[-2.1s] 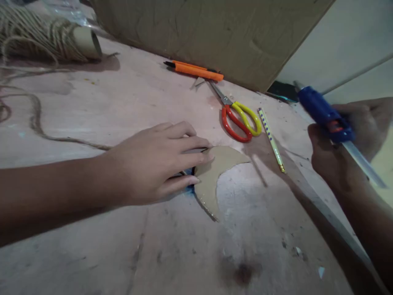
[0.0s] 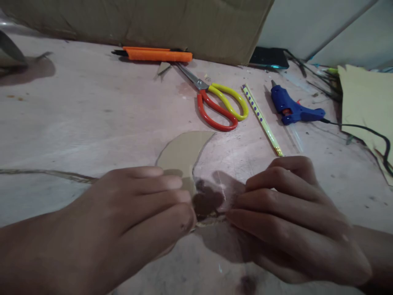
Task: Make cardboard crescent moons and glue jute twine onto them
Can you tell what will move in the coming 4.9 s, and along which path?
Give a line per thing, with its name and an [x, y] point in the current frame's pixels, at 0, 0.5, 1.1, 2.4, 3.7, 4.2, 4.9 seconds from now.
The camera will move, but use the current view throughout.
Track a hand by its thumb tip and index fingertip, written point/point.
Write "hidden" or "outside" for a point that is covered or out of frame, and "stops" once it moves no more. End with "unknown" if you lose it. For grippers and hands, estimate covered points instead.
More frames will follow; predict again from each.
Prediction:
cardboard crescent moon: [179, 161] [179, 161] [179, 160] [179, 161] [185, 160] [190, 161] [193, 164]
jute twine strand: [80, 178] [80, 178] [79, 178] [80, 179] [58, 182] [56, 185] [41, 173]
right hand: [240, 218]/[227, 221] [230, 214]/[225, 219] [232, 213]/[227, 222] [230, 217]/[224, 223] [227, 235]/[209, 228] [223, 239]/[204, 230] [224, 244]/[198, 230]

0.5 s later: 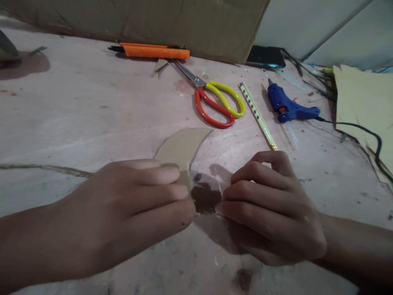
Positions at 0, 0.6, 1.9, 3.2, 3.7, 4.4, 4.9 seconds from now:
cardboard crescent moon: [176, 157] [176, 156] [176, 157] [181, 156] [186, 157] [190, 160] [190, 161]
jute twine strand: [75, 172] [75, 173] [75, 173] [53, 176] [51, 179] [36, 167] [37, 168]
right hand: [226, 209]/[221, 214] [228, 208]/[223, 217] [225, 212]/[220, 218] [223, 228]/[205, 223] [219, 233]/[201, 224] [219, 238]/[195, 225] [215, 238]/[194, 226]

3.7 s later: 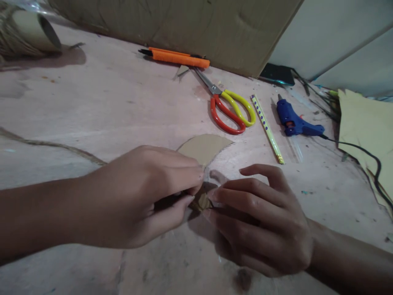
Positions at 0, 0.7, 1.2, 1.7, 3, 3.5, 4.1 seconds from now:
cardboard crescent moon: [201, 155] [204, 158] [205, 159] [204, 159] [204, 159] [204, 159] [197, 183]
jute twine strand: [88, 157] [78, 145] [78, 146] [77, 145] [77, 146] [78, 146] [80, 140]
left hand: [193, 194]/[176, 210] [186, 187]/[179, 206] [186, 191]/[180, 208] [184, 190]/[177, 207] [183, 188]/[176, 208] [186, 187]/[179, 206] [176, 190]/[206, 182]
right hand: [227, 227]/[208, 219] [226, 233]/[202, 220] [222, 234]/[201, 221] [220, 238]/[198, 221] [225, 234]/[205, 222] [229, 236]/[209, 227] [223, 220]/[208, 186]

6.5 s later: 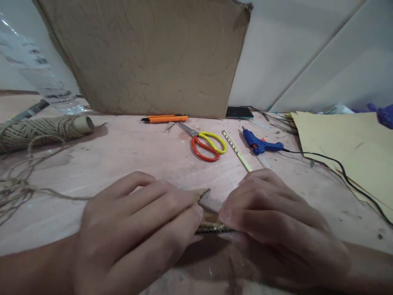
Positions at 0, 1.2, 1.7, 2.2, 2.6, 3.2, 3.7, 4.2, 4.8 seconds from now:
cardboard crescent moon: [200, 209] [188, 212] [171, 193] [166, 196] [168, 194] [168, 194] [178, 187] [175, 186] [174, 181]
jute twine strand: [74, 197] [92, 200] [90, 201] [95, 199] [96, 200] [96, 198] [98, 198] [97, 200] [101, 199]
left hand: [188, 224]/[196, 219] [194, 245]/[198, 267] [179, 249]/[191, 273] [179, 244]/[194, 260] [175, 240]/[185, 258] [184, 241]/[182, 247] [195, 234]/[196, 226] [192, 231]/[190, 233] [193, 223]/[196, 235]

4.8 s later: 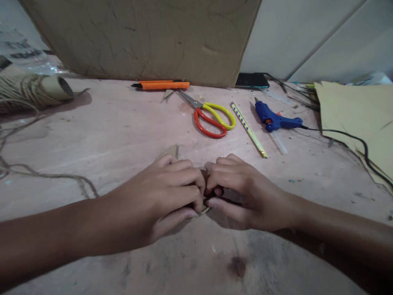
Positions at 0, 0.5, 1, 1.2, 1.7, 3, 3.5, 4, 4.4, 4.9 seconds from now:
blue hot glue gun: [272, 119] [272, 119] [272, 119] [272, 119] [272, 119] hidden [232, 188] [228, 184] [231, 185] [232, 184]
cardboard crescent moon: [172, 159] [172, 160] [181, 206] [176, 202] [176, 203] [164, 227] [176, 217] [182, 219] [185, 219] [188, 222]
jute twine strand: [79, 178] [80, 178] [74, 176] [47, 174] [23, 165] [72, 175] [83, 167] [82, 171] [83, 171] [85, 172]
left hand: [193, 203]/[197, 216] [201, 203]/[195, 211] [188, 190]/[181, 197] [178, 181]/[178, 193] [171, 215]/[192, 198] [186, 188]/[182, 192] [175, 168]/[166, 192] [165, 171]/[176, 177] [166, 170]/[174, 178] [181, 174]/[177, 182]
right hand: [207, 200]/[210, 202] [206, 202]/[211, 203] [205, 202]/[212, 201] [203, 205]/[211, 202] [281, 111]/[286, 103] unknown

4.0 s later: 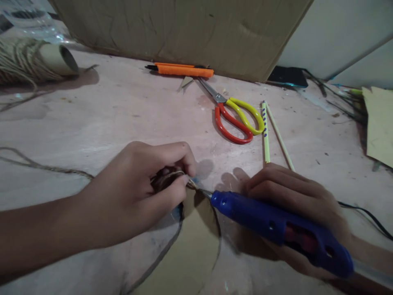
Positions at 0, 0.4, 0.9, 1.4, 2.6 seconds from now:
cardboard crescent moon: [195, 248] [200, 250] [202, 252] [202, 249] [201, 255]
left hand: [178, 178]/[190, 187] [178, 177]/[188, 189] [198, 185]/[189, 190] [186, 174]/[181, 184] [187, 171]/[185, 184]
right hand: [246, 225]/[251, 211] [249, 216]/[249, 211] [247, 214]/[250, 210] [248, 217]/[251, 210] [248, 214]/[253, 212]

